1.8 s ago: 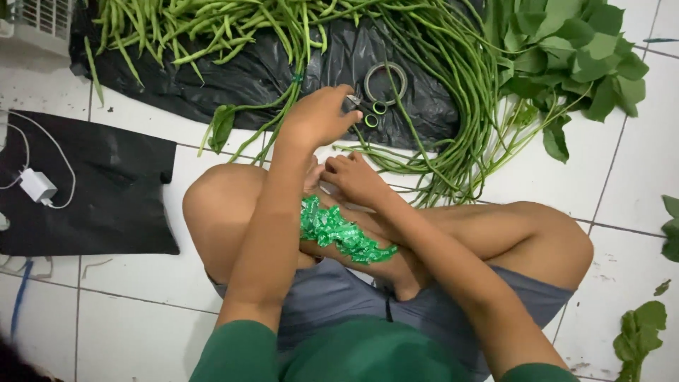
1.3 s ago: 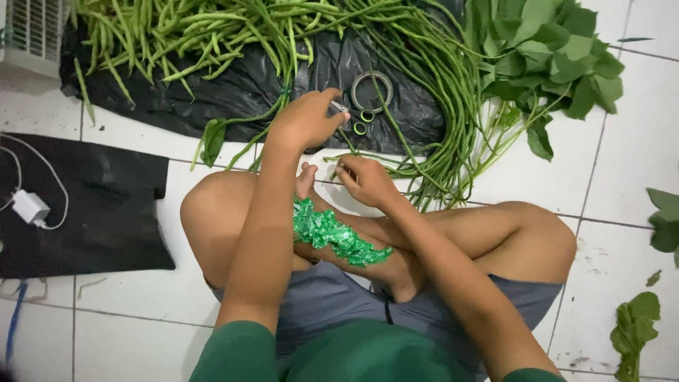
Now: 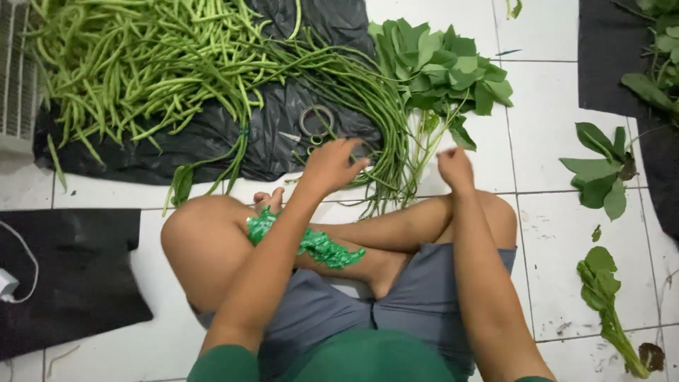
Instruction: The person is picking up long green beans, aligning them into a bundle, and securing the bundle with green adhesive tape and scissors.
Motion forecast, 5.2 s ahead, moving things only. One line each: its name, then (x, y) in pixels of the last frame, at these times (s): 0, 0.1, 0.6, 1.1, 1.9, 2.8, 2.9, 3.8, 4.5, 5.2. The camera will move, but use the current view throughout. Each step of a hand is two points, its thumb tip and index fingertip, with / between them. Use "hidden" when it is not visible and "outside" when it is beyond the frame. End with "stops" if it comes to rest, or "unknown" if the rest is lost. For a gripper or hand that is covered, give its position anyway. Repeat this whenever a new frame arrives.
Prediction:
bunch of cassava leaves: (446, 85) (446, 85) (446, 90) (487, 90) (490, 86) (343, 91) (346, 84) (324, 90) (327, 89) (292, 70)
cassava leaf with stem: hidden hidden hidden hidden hidden hidden hidden (537, 43) (395, 83) (391, 86)
left hand: (368, 162)/(358, 144) (361, 172)/(354, 161) (371, 168)/(363, 162) (379, 163)/(374, 154) (375, 136)/(386, 136) (359, 139)/(359, 134) (359, 139)/(357, 132) (345, 121)/(349, 134) (346, 121)/(345, 132) (308, 98)/(327, 91)
right hand: (440, 156)/(446, 156) (431, 164)/(433, 169) (425, 150)/(425, 150) (473, 123)/(476, 123) (423, 147)/(427, 142) (437, 138)/(443, 137) (427, 141)/(436, 137) (466, 108)/(451, 107) (378, 144)/(372, 145) (384, 154)/(381, 151)

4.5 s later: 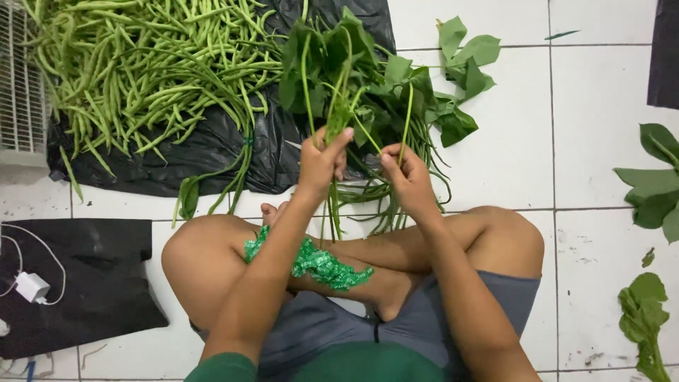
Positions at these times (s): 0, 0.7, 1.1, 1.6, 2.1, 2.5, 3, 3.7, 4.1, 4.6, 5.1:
bunch of cassava leaves: (334, 85) (286, 70) (344, 103) (251, 68) (273, 92) (340, 90) (314, 82) (266, 114) (303, 91) (363, 89) (405, 99)
cassava leaf with stem: (408, 85) (402, 89) (381, 88) (355, 86) (460, 56) hidden hidden hidden hidden hidden hidden
cassava leaf with stem: hidden hidden hidden hidden (384, 79) (384, 79) (384, 79) (384, 79) (384, 79) (429, 80) (460, 81)
left hand: (347, 132)/(346, 143) (293, 117)/(317, 105) (362, 170)/(359, 174) (248, 118)/(262, 108) (346, 133)/(350, 133) (375, 150)/(369, 151) (334, 120)/(352, 148) (343, 142)/(344, 161) (361, 147)/(366, 162) (374, 149)/(389, 160) (386, 168)/(394, 166)
right hand: (385, 157)/(379, 157) (390, 171)/(388, 166) (370, 176)/(368, 171) (407, 152)/(399, 155) (425, 152)/(413, 148) (364, 174)/(359, 178) (361, 162)/(356, 162) (375, 161)/(354, 186) (368, 153)/(364, 156) (487, 122)/(497, 115) (465, 139)/(473, 129)

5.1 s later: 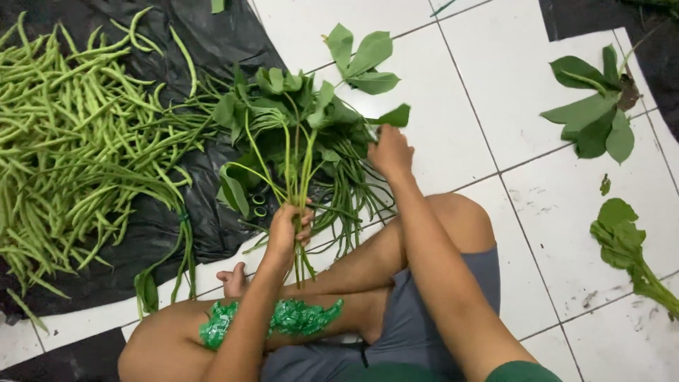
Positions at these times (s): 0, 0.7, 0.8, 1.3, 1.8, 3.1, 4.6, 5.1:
bunch of cassava leaves: (292, 138) (228, 147) (188, 152) (119, 192) (107, 164) (154, 179) (127, 218) (176, 136)
cassava leaf with stem: (329, 108) (244, 107) (233, 54) hidden hidden hidden hidden hidden
lobed cassava leaf: (359, 62) (359, 62) (359, 62) (359, 62) (359, 62) (214, 129) hidden hidden
left hand: (298, 207)/(308, 202) (250, 194)/(264, 202) (227, 198)/(247, 203) (212, 207)/(222, 218) (160, 201)/(185, 207) (221, 210)/(235, 202) (207, 236)/(222, 257) (240, 184)/(251, 220)
right hand: (373, 147)/(379, 135) (355, 135)/(342, 131) (323, 168)/(313, 160) (222, 269)/(227, 267) (251, 172)/(258, 166) (234, 259)/(218, 245) (264, 217)/(255, 222) (349, 154)/(333, 144)

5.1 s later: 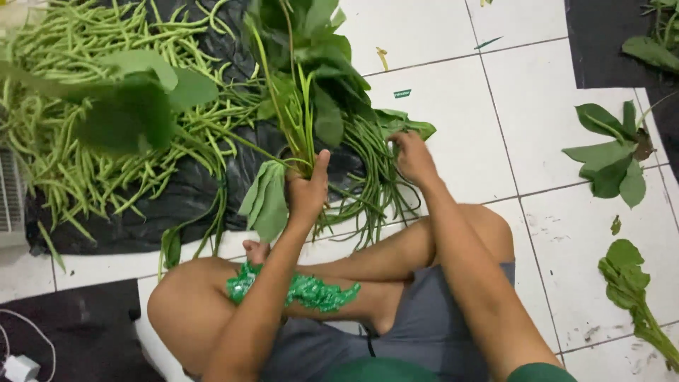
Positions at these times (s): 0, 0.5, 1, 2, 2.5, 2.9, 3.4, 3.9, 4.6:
bunch of cassava leaves: (281, 95) (313, 103) (316, 101) (307, 105) (264, 109) (211, 128) (171, 143) (211, 147) (498, 67)
folded cassava leaf: (405, 125) (414, 119) (416, 99) (327, 128) hidden hidden hidden hidden hidden
left hand: (322, 149)/(323, 183) (329, 158)/(331, 186) (331, 154)/(331, 185) (342, 167)/(338, 178) (303, 152)/(307, 163) (272, 153)/(281, 162) (209, 147)/(230, 185) (258, 161)/(288, 195) (374, 198)/(372, 178)
right hand: (402, 150)/(389, 139) (395, 140)/(401, 134) (424, 115)/(436, 107) (335, 132)/(346, 127) (325, 178)/(303, 161) (291, 206)/(284, 217) (267, 235)/(264, 243) (281, 223)/(288, 241) (492, 120)/(482, 132)

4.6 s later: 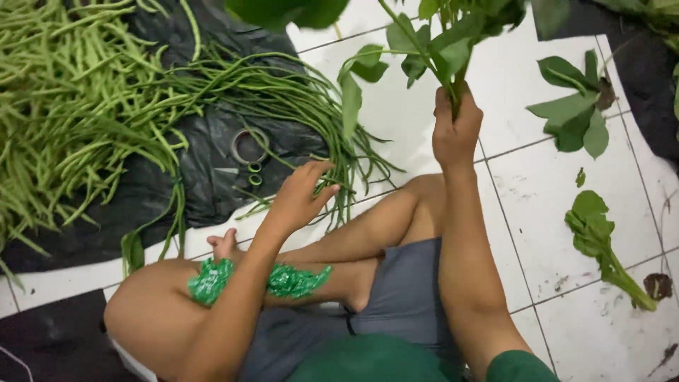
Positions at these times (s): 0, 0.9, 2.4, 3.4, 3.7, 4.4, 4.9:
bunch of cassava leaves: (446, 32) (427, 64) stops
long green bean: hidden hidden (347, 160) (247, 168) (273, 195) (252, 186) (219, 209)
left hand: (337, 186)/(333, 164) (337, 173)/(332, 160) (304, 216)/(299, 213) (218, 152)/(210, 140) (246, 179)/(270, 174) (214, 176)/(210, 174) (185, 149)/(200, 136)
right hand: (445, 90)/(438, 104) (443, 133)/(466, 108) (376, 152)/(373, 159) (298, 230)/(275, 223) (319, 218)/(298, 209) (339, 262)/(327, 250) (315, 308)/(308, 294)

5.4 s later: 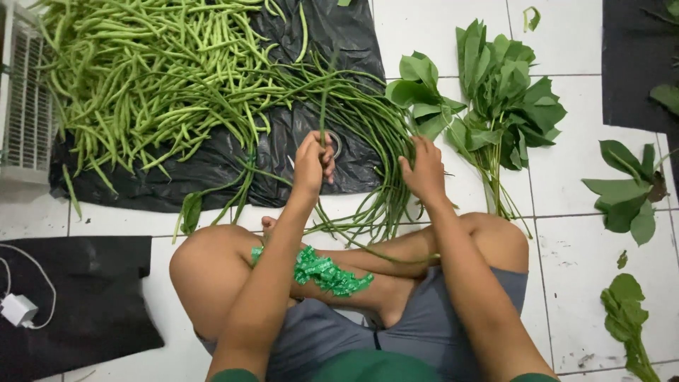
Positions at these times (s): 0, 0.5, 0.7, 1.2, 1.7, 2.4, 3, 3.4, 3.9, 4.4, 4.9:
long green bean: (317, 191) (325, 186) (327, 190) (339, 185) (361, 196) (350, 168) (404, 182) (379, 180) (384, 177) (389, 183) (374, 183)
long green bean: hidden (407, 157) (405, 157) (379, 221) (380, 166) (401, 174) (415, 156) (376, 163) (371, 158) (385, 161) (367, 166)
left hand: (323, 147)/(331, 142) (326, 128)/(330, 155) (323, 128)/(329, 154) (346, 144)/(331, 150) (381, 178)/(360, 179) (356, 142)/(369, 157) (392, 174)/(397, 185) (374, 154)/(391, 151) (348, 143)/(359, 149) (350, 143)/(363, 149) (360, 150)/(367, 157)
right hand: (400, 159)/(411, 140) (403, 164)/(409, 164) (405, 152)/(404, 167) (384, 243)/(394, 250) (412, 163)/(385, 160) (414, 161)/(400, 141) (412, 166)/(393, 155) (374, 185)/(373, 202) (392, 181)/(383, 176) (400, 177)/(383, 182) (383, 179)/(368, 186)

